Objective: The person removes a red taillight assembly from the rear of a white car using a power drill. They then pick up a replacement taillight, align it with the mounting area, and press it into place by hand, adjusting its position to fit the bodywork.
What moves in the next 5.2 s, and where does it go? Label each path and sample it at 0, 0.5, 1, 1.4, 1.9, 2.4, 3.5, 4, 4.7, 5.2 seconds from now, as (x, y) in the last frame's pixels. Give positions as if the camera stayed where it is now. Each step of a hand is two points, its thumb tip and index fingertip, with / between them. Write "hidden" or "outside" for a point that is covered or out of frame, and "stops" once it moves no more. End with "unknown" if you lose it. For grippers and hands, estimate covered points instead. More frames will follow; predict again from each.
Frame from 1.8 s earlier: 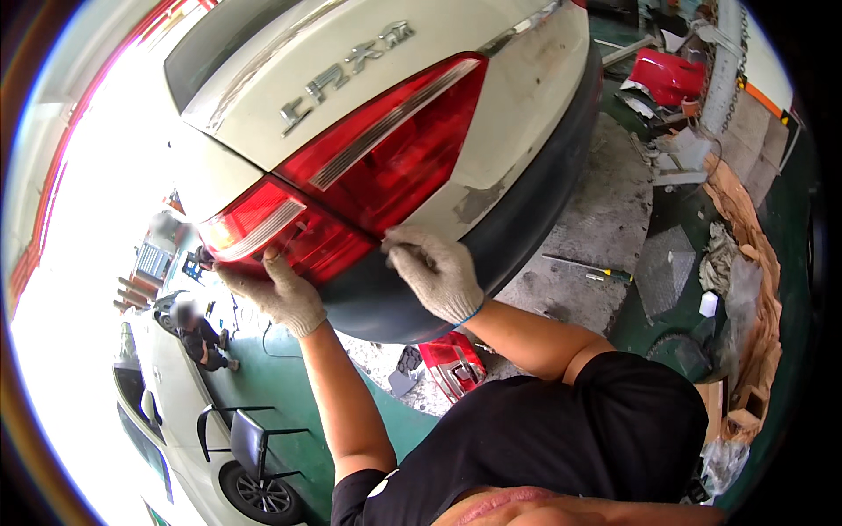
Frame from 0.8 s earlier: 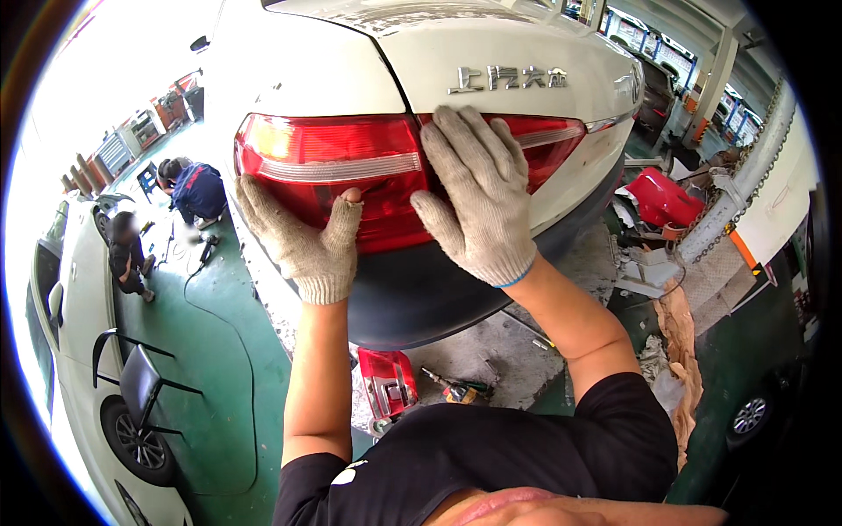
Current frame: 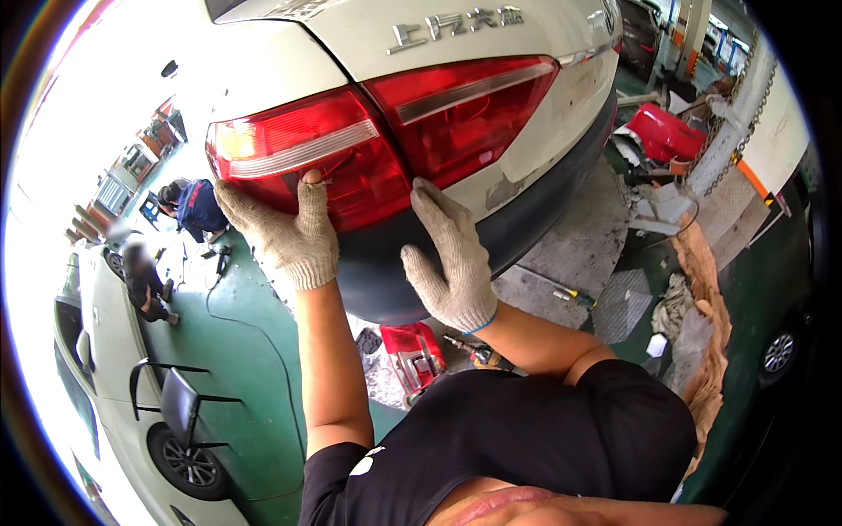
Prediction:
red outer taillight assembly: (313, 160) (313, 162) (308, 164) (306, 162) (304, 167) (311, 166) (265, 166) (363, 206) (375, 211) (313, 162)
left hand: (313, 171)/(217, 183) (287, 183)/(217, 193) (277, 188)/(213, 192) (255, 181)/(217, 179) (252, 182)/(211, 184) (295, 182)/(216, 165) (405, 170)/(407, 148) (386, 159)/(396, 136) (381, 161)/(390, 136) (389, 209)/(277, 170)
right hand: (410, 251)/(418, 191) (393, 218)/(416, 154) (401, 208)/(411, 160) (413, 205)/(414, 168) (420, 236)/(418, 208) (410, 226)/(411, 212) (430, 230)/(420, 208) (405, 253)/(412, 209) (400, 251)/(406, 213) (419, 238)/(411, 207)

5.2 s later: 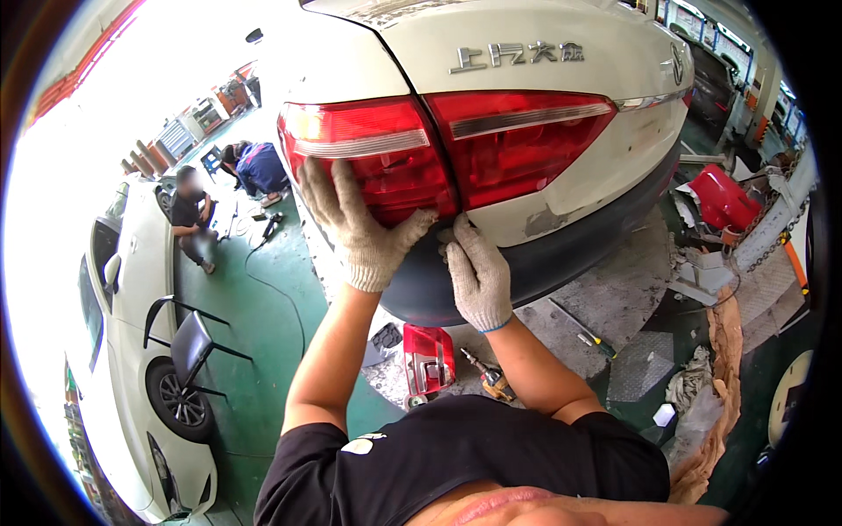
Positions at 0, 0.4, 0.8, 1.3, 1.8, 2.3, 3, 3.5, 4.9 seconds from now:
red outer taillight assembly: (375, 155) (374, 156) (376, 155) (372, 158) (369, 156) (368, 156) (369, 154) (381, 142) (399, 158)
right hand: (456, 247)/(456, 216) (459, 248)/(459, 215) (466, 255)/(469, 218) (455, 260)/(465, 217) (438, 240)/(458, 186) (438, 207)/(458, 165) (467, 180)/(474, 146) (462, 174)/(501, 145) (529, 177)/(551, 181)

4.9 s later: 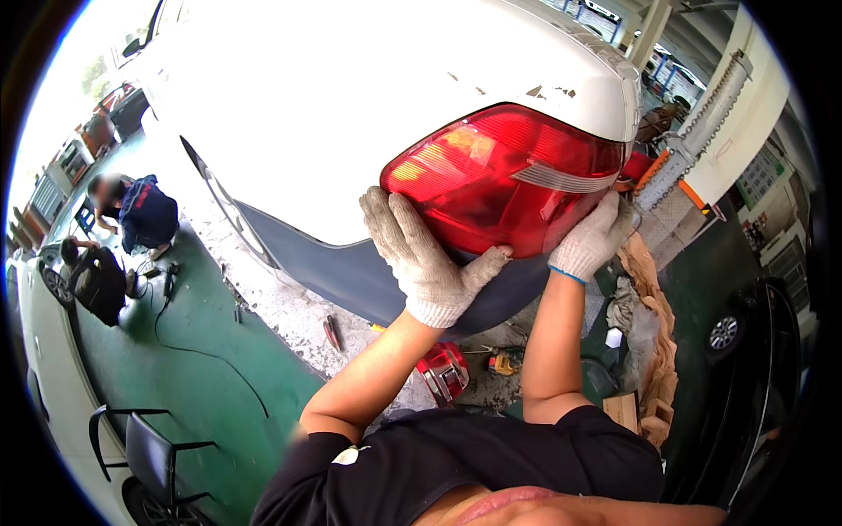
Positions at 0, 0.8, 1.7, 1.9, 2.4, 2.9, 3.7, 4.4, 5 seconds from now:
red outer taillight assembly: (500, 178) (499, 178) (549, 174) (517, 170) (518, 173) (580, 183) (584, 193) (517, 200) (547, 182)
left hand: (506, 246)/(396, 192) (500, 246)/(391, 191) (589, 225)/(550, 103) (545, 225)/(480, 128) (439, 254)/(357, 208) (450, 261)/(380, 212) (447, 262)/(371, 208) (432, 260)/(358, 213) (443, 259)/(363, 209)
right hand: (616, 193)/(608, 190) (614, 193)/(609, 189) (597, 195)/(592, 194) (603, 192)/(601, 191) (622, 193)/(617, 186) (633, 195)/(624, 182) (617, 197)/(630, 181) (623, 205)/(622, 194) (620, 201)/(631, 189)

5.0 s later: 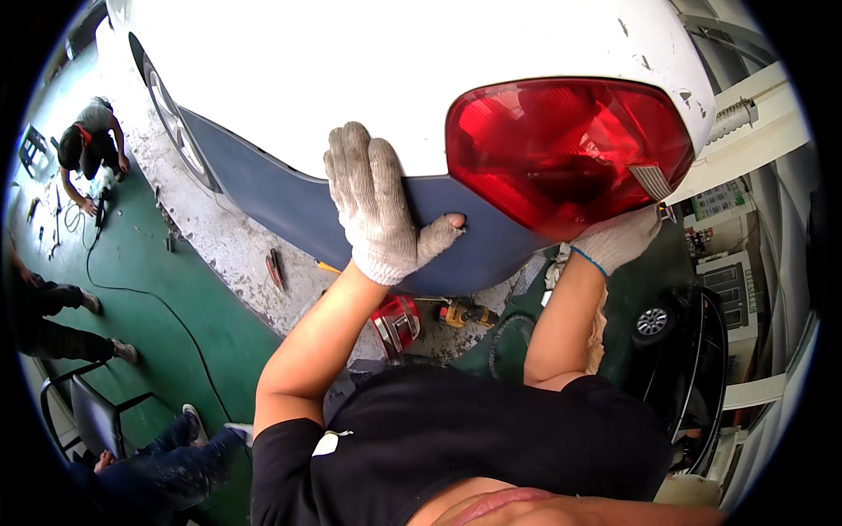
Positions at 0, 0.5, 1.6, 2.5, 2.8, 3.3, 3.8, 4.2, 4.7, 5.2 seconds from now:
red outer taillight assembly: (566, 151) (522, 138) (566, 150) (553, 146) (538, 142) (542, 145) (570, 157) (557, 147) (544, 147) (536, 137)
left hand: (464, 216)/(380, 135) (438, 209)/(367, 135) (520, 183)/(378, 37) (524, 196)/(419, 65) (493, 184)/(409, 91) (505, 228)/(450, 152) (504, 267)/(474, 192) (508, 249)/(473, 183) (513, 248)/(467, 182) (498, 242)/(445, 175)
right hand: (639, 197)/(647, 187) (630, 198)/(628, 190) (579, 219)/(618, 203) (557, 208)/(581, 201) (554, 204)/(575, 197) (596, 215)/(596, 205) (618, 216)/(615, 204) (612, 212)/(610, 203) (610, 207)/(604, 199) (588, 198)/(597, 193)

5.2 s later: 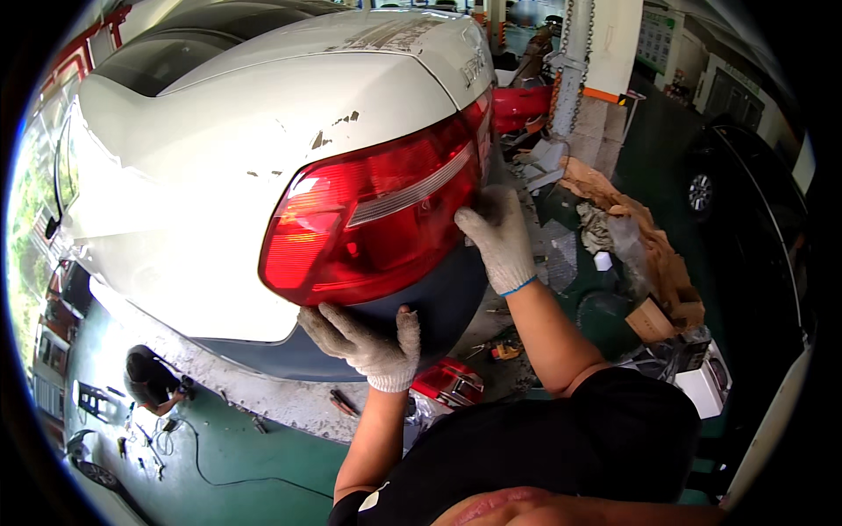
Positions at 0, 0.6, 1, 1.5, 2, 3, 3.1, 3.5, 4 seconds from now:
red outer taillight assembly: (371, 217) (369, 217) (364, 212) (360, 213) (375, 220) (406, 186) (405, 189) (401, 196) (377, 209)
left hand: (410, 306)/(322, 302) (402, 309)/(320, 302) (391, 312)/(308, 306) (382, 316)/(301, 312) (410, 306)/(324, 304) (440, 323)/(383, 285) (436, 324)/(379, 287) (411, 318)/(339, 292) (350, 302)/(280, 296)
right hand: (458, 211)/(477, 191) (444, 226)/(474, 195) (432, 240)/(467, 197) (435, 249)/(469, 195) (454, 240)/(480, 191) (491, 203)/(497, 174) (498, 193)/(496, 173) (519, 175)/(504, 176) (500, 182)/(491, 179)

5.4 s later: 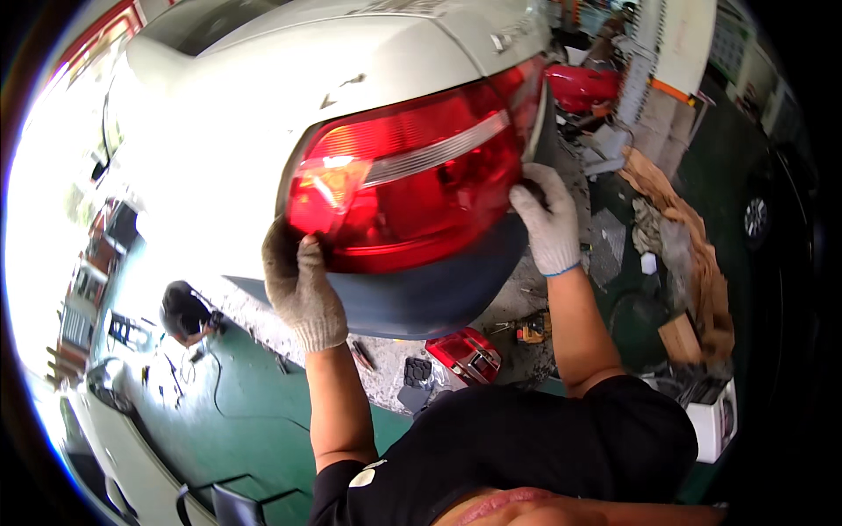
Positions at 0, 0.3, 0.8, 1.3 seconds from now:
red outer taillight assembly: (405, 178) (409, 178) (411, 173) (388, 179)
left hand: (304, 236)/(286, 215) (302, 238)/(286, 219) (311, 218)/(293, 202) (282, 221)/(258, 225)
right hand: (513, 189)/(518, 170) (510, 192)/(521, 167) (500, 199)/(514, 165) (500, 189)/(509, 154)

